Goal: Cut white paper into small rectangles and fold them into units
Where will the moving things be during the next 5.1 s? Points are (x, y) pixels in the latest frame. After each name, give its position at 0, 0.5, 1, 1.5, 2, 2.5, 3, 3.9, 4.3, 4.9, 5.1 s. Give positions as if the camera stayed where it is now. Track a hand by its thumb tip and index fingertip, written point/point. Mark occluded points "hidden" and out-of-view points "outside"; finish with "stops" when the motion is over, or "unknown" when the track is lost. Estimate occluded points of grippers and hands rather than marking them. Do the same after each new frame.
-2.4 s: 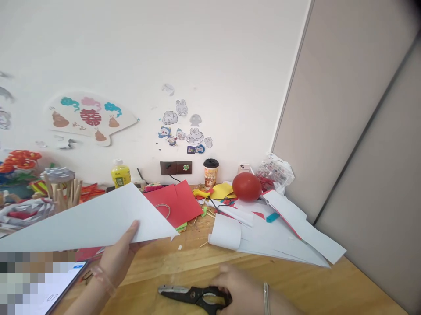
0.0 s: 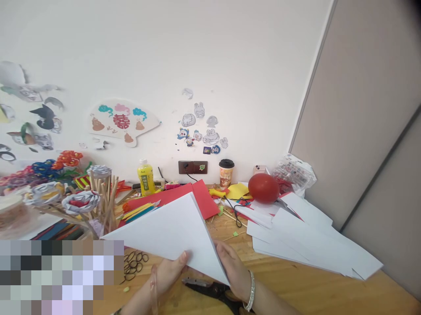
creased white paper sheet: (174, 234) (172, 241) (176, 246) (190, 252) (207, 259) (227, 290) (212, 264) (211, 266) (212, 268) (212, 270) (214, 271)
right hand: (218, 245)/(202, 248) (220, 245)/(208, 251) (212, 251)/(210, 252) (228, 236)/(220, 236) (233, 245)/(225, 232) (236, 249)/(233, 252) (240, 210)/(224, 220) (223, 236)/(214, 234) (224, 236)/(214, 236) (230, 226)/(221, 236) (232, 225)/(230, 241)

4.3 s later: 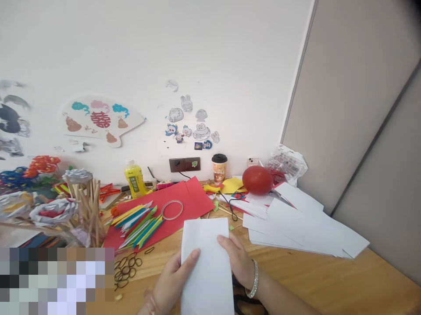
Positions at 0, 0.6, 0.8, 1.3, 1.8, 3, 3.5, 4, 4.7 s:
creased white paper sheet: (207, 267) (208, 269) (210, 269) (201, 280) (204, 275) (211, 265) (215, 257) (218, 243) (200, 222)
left hand: (202, 248)/(204, 251) (204, 250)/(205, 255) (206, 251)/(207, 257) (188, 239)/(195, 246) (186, 239)/(186, 261) (202, 250)/(202, 264) (208, 259)/(206, 269) (208, 257)/(206, 265) (199, 257)/(200, 247)
right hand: (217, 234)/(208, 234) (224, 223)/(215, 233) (225, 221)/(224, 237) (214, 232)/(219, 250) (218, 228)/(220, 246) (232, 214)/(230, 226) (240, 208)/(239, 219) (241, 205)/(234, 211) (214, 246)/(214, 248)

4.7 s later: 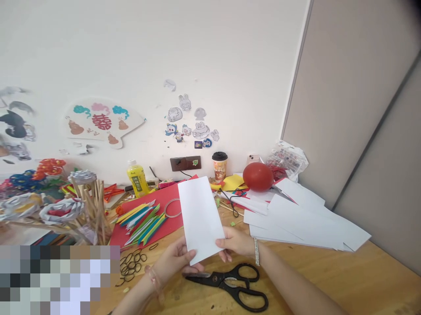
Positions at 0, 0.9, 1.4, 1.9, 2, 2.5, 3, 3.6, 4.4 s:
creased white paper sheet: (201, 219) (200, 219) (201, 219) (202, 227) (199, 233) (197, 237) (194, 242) (189, 254) (180, 228)
right hand: (215, 241)/(215, 244) (217, 244)/(215, 243) (217, 249)/(217, 246) (220, 260)/(219, 259) (219, 263)/(217, 261) (219, 269)/(217, 265) (218, 274)/(219, 271) (218, 282)/(219, 281) (205, 260)/(192, 246)

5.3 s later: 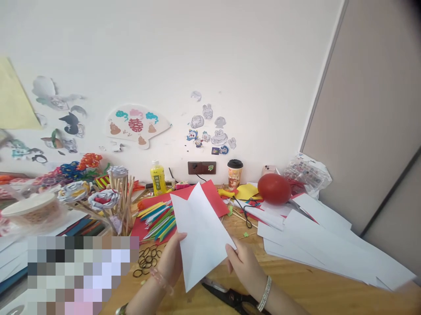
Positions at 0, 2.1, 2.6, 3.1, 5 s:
black scissors: (232, 298) (219, 253) (225, 244) (231, 237) (237, 235)
creased white paper sheet: (200, 234) (182, 183) (189, 189) (211, 196) (214, 195)
left hand: (189, 232)/(193, 222) (166, 186)/(161, 182) (174, 191)/(170, 186) (193, 198)/(188, 194) (196, 197)/(189, 195)
right hand: (226, 243)/(218, 247) (239, 301)/(228, 259) (232, 256)/(222, 272) (243, 262)/(226, 261) (251, 277)/(229, 254)

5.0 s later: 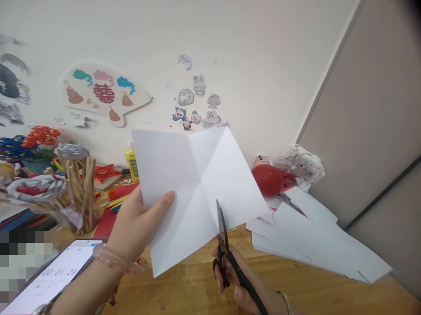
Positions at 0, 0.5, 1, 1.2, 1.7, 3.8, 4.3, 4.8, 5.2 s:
black scissors: (226, 250) (227, 251) (229, 251) (230, 250) (229, 246) (235, 245) (234, 246) (238, 247) (241, 254)
creased white paper sheet: (199, 188) (201, 187) (201, 187) (200, 185) (198, 183) (208, 190) (210, 195) (213, 199) (214, 200)
left hand: (173, 191)/(166, 186) (175, 191)/(167, 186) (174, 191)/(167, 187) (174, 193)/(166, 187) (171, 193)/(164, 185) (182, 197)/(174, 193) unknown
right hand: (239, 295)/(214, 257) (244, 302)/(214, 259) (246, 305)/(215, 258) (242, 301)/(218, 256) (233, 293)/(218, 253) (235, 277)/(223, 254) (230, 274)/(223, 255) (238, 275)/(223, 253) (234, 274)/(222, 251)

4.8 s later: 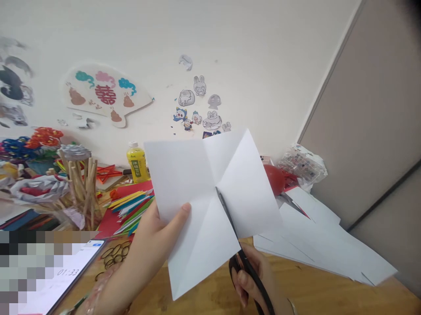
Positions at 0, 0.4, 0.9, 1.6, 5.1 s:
black scissors: (239, 249) (242, 255) (248, 263) (250, 268) hidden
creased white paper sheet: (213, 199) (215, 200) (220, 208) (221, 209) (223, 236)
left hand: (188, 201)/(182, 197) (190, 203)/(183, 197) (195, 207)/(190, 204) (195, 209)/(190, 205) (214, 228)/(211, 221)
right hand: (239, 276)/(224, 254) (234, 276)/(223, 252) (236, 270)/(234, 273) (226, 271)/(231, 262) unknown

